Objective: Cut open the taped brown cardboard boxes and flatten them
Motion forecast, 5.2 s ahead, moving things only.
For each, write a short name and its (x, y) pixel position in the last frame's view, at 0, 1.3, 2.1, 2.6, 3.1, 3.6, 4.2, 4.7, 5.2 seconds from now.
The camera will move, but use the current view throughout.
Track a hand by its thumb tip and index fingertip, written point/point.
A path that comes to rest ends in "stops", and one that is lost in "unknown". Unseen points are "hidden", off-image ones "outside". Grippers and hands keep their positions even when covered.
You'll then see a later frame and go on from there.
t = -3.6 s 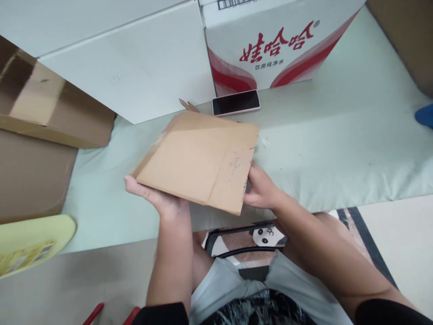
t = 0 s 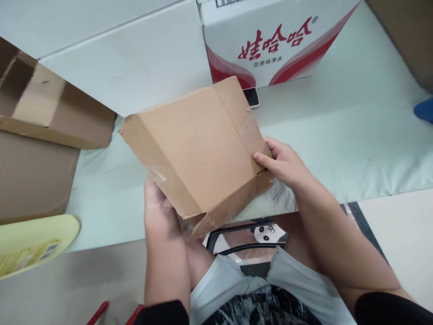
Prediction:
brown cardboard box: (200, 153) (181, 152) (188, 150) (189, 149) (190, 150) (190, 151) (186, 148) (191, 147) (209, 148)
left hand: (160, 162)/(182, 161) (156, 159)/(148, 154) (165, 157)/(160, 154) (168, 157)/(161, 152) (167, 158)/(164, 156) (166, 158)/(161, 153) (162, 160)/(157, 154) (158, 160)/(154, 151) (185, 160)/(171, 155)
right hand: (251, 154)/(249, 150) (259, 165)/(264, 161) (261, 169)/(262, 173) (252, 170)/(262, 178) (251, 169)/(262, 177) (250, 168)/(262, 176) (251, 168)/(263, 175) (261, 143)/(265, 134) (254, 154)/(251, 150)

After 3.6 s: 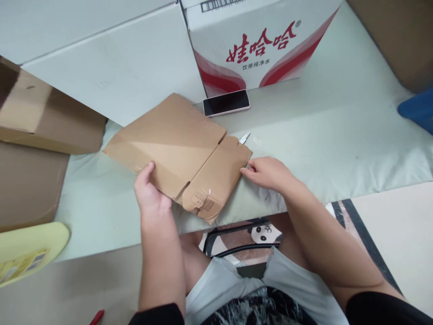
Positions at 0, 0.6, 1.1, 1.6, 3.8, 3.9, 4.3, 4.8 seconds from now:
brown cardboard box: (181, 154) (177, 151) (181, 151) (200, 151) (33, 155) (94, 157) (200, 159) (205, 160)
slim white utility knife: (245, 139) (245, 139) hidden hidden (251, 141) (255, 136) (259, 136) (259, 142)
left hand: (156, 163)/(151, 158) (152, 165)/(147, 159) (148, 166)/(144, 156) (175, 164)/(162, 159) (101, 178)/(67, 183) unknown
right hand: (243, 170)/(254, 177) (243, 170)/(255, 176) (251, 145)/(255, 136) (244, 156)/(242, 152) (249, 148)/(251, 149) (253, 144)/(255, 145) (256, 144)/(255, 141) (264, 153)/(259, 139)

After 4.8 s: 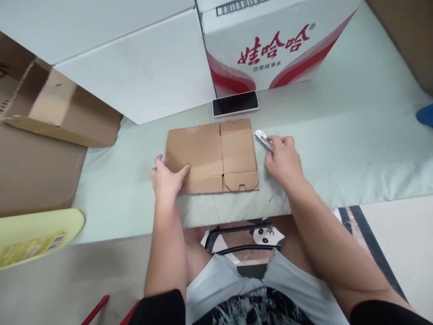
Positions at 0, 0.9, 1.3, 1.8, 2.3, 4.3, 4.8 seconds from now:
brown cardboard box: (212, 158) (209, 143) outside hidden hidden hidden hidden
brown cardboard box: (58, 106) (58, 106) (58, 106) (58, 106) (58, 106) (196, 182) (185, 198)
slim white utility knife: (267, 143) (272, 146) stops
left hand: (188, 167)/(161, 156) (156, 150)/(160, 155) (171, 161)/(166, 172) (199, 163)/(190, 175) (186, 171)/(179, 185) (139, 154)/(139, 145) (150, 164)/(166, 156)
right hand: (271, 154)/(267, 140) (256, 170)/(248, 162) outside unknown

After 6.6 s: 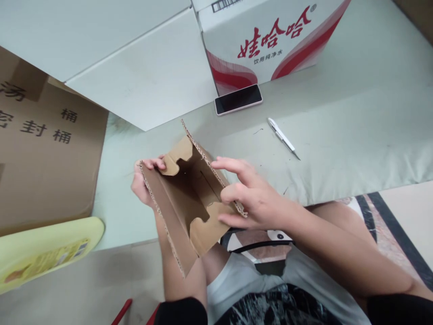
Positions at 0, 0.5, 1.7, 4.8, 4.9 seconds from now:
brown cardboard box: (189, 199) (187, 199) (188, 200) (219, 168) (219, 166)
left hand: (138, 168)/(150, 175) (135, 169)/(152, 172) (140, 165)/(152, 171) (167, 162)/(169, 157) (168, 163)/(169, 157)
right hand: (219, 214)/(218, 204) (218, 219)/(198, 214) (221, 221)/(198, 214) (256, 171)/(268, 140) (252, 171)/(266, 138)

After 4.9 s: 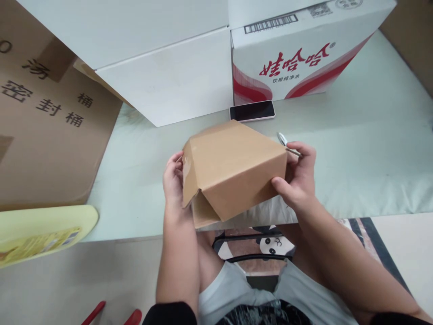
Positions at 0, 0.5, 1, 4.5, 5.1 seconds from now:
brown cardboard box: (231, 170) (228, 148) (226, 139) (215, 145) (213, 121)
left hand: (179, 160)/(180, 155) (186, 155)/(183, 152) (185, 162)/(176, 152) (155, 157)/(168, 154) (158, 154)/(161, 150)
right hand: (268, 178)/(282, 150) (251, 177)/(258, 149) (259, 167)/(277, 141) (272, 161)/(264, 150) (265, 168)/(260, 169)

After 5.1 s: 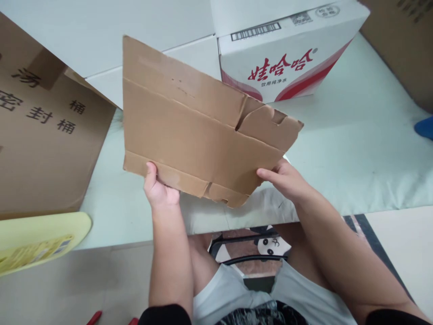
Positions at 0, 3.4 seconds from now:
left hand: (149, 160)/(153, 155) (98, 206)/(108, 214)
right hand: (254, 170)/(251, 171) (64, 77)/(92, 88)

